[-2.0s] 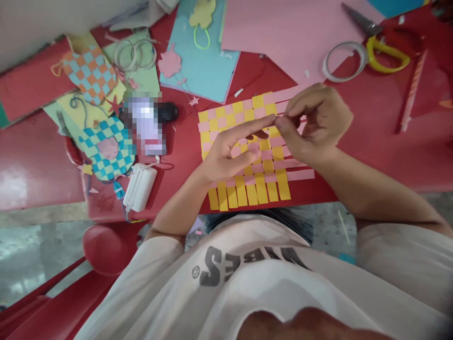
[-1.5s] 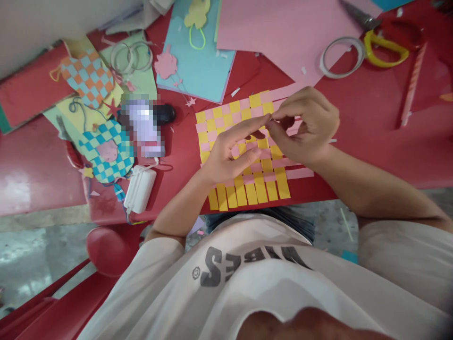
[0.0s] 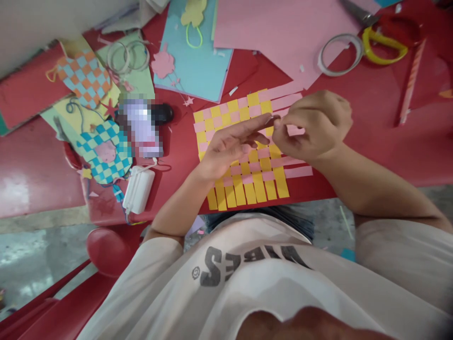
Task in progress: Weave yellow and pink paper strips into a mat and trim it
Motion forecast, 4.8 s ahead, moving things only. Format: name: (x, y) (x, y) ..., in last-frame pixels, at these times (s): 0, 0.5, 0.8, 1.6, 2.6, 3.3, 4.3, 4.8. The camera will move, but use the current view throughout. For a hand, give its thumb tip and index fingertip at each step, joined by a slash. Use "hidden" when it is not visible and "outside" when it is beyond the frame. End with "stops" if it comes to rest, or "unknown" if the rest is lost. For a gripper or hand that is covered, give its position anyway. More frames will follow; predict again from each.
left hand: (250, 149)/(272, 119) (264, 155)/(274, 116) (264, 155)/(274, 116) (249, 134)/(261, 111) (255, 143)/(269, 119) (258, 145)/(268, 120) (255, 146)/(269, 123) (257, 146)/(268, 124)
right hand: (264, 119)/(280, 122) (264, 115)/(273, 120) (260, 119)/(270, 120) unknown

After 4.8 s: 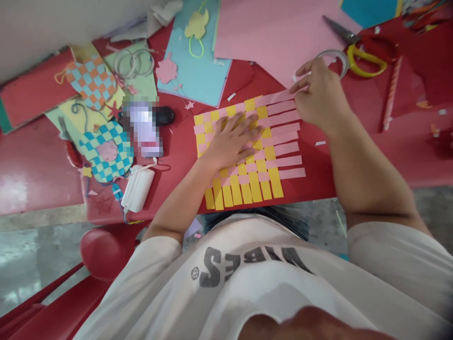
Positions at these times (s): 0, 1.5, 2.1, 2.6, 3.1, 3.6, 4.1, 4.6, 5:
right hand: (301, 99)/(295, 78) (248, 107)/(263, 104) (254, 105)/(261, 105) (255, 100)/(256, 103) (251, 111)/(256, 109) (254, 107)/(258, 108) (251, 105)/(257, 106) (250, 99)/(264, 105) (253, 99)/(268, 105)

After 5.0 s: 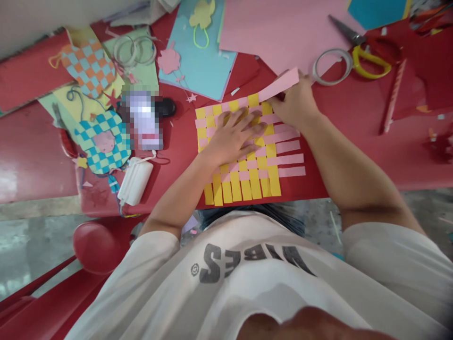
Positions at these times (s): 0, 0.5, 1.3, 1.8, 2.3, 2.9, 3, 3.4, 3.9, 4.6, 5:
left hand: (254, 146)/(268, 125) (253, 145)/(268, 120) (256, 145)/(269, 121) (257, 144)/(272, 116) (261, 146)/(270, 117) (259, 149)/(272, 116) (259, 149)/(272, 115) (256, 144)/(271, 118) (254, 144)/(271, 118) (259, 143)/(262, 114) (249, 137)/(259, 110)
right hand: (257, 94)/(271, 101) (262, 98)/(262, 86) (267, 95)/(262, 76) (263, 104)/(261, 70) (271, 101)/(260, 88) (266, 105)/(258, 104) (267, 103)/(262, 106) (271, 100)/(261, 94) (272, 97)/(274, 73) (268, 95)/(266, 105) (265, 105)/(261, 110)

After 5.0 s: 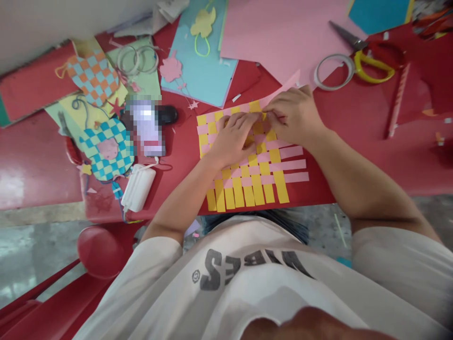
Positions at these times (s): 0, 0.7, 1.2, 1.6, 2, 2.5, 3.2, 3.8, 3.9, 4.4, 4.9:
left hand: (251, 142)/(260, 116) (255, 142)/(272, 124) (255, 143)/(272, 126) (256, 142)/(274, 124) (256, 142)/(268, 123) (259, 142)/(261, 116) (256, 141)/(260, 113) (255, 141)/(259, 116) (256, 141)/(259, 116) (257, 140)/(260, 116) (258, 145)/(269, 137)
right hand: (267, 111)/(263, 116) (272, 93)/(260, 97) (274, 88)/(258, 94) (270, 99)/(259, 83) (271, 102)/(259, 99) (270, 107)/(260, 105) (272, 110)/(260, 89) (275, 110)/(264, 95) (280, 105)/(270, 91) (286, 99)/(278, 93) (288, 101)/(277, 89)

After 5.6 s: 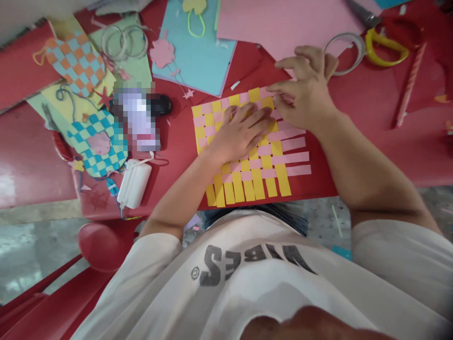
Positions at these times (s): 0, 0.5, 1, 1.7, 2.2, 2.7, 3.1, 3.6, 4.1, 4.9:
left hand: (260, 136)/(274, 124) (261, 136)/(273, 122) (257, 137)/(273, 119) (255, 135)/(263, 113) (246, 130)/(254, 112) (260, 172)/(272, 135) (262, 164)/(273, 124) (261, 163)/(271, 128) (257, 143)/(261, 114) (205, 128)/(212, 115)

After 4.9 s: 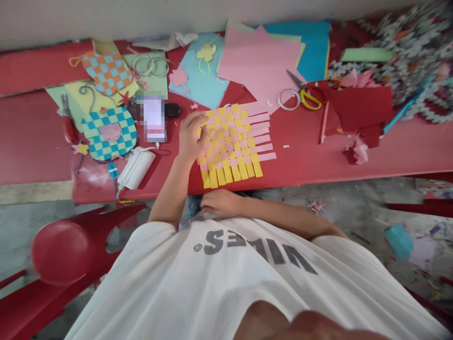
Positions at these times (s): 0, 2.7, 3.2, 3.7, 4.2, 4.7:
white tape roll: (289, 99) (289, 99) (289, 99) (272, 98) (253, 106) (258, 105)
left hand: (206, 127)/(211, 121) (198, 176)/(187, 160) (198, 176)/(185, 160) (211, 150)/(207, 139) (249, 125)/(245, 104) (245, 124)/(247, 106)
right hand: (204, 210)/(205, 209) (216, 212)/(229, 212) (279, 107)/(285, 106) (267, 111)/(267, 111) (246, 117)/(245, 119) (248, 114)/(247, 122)

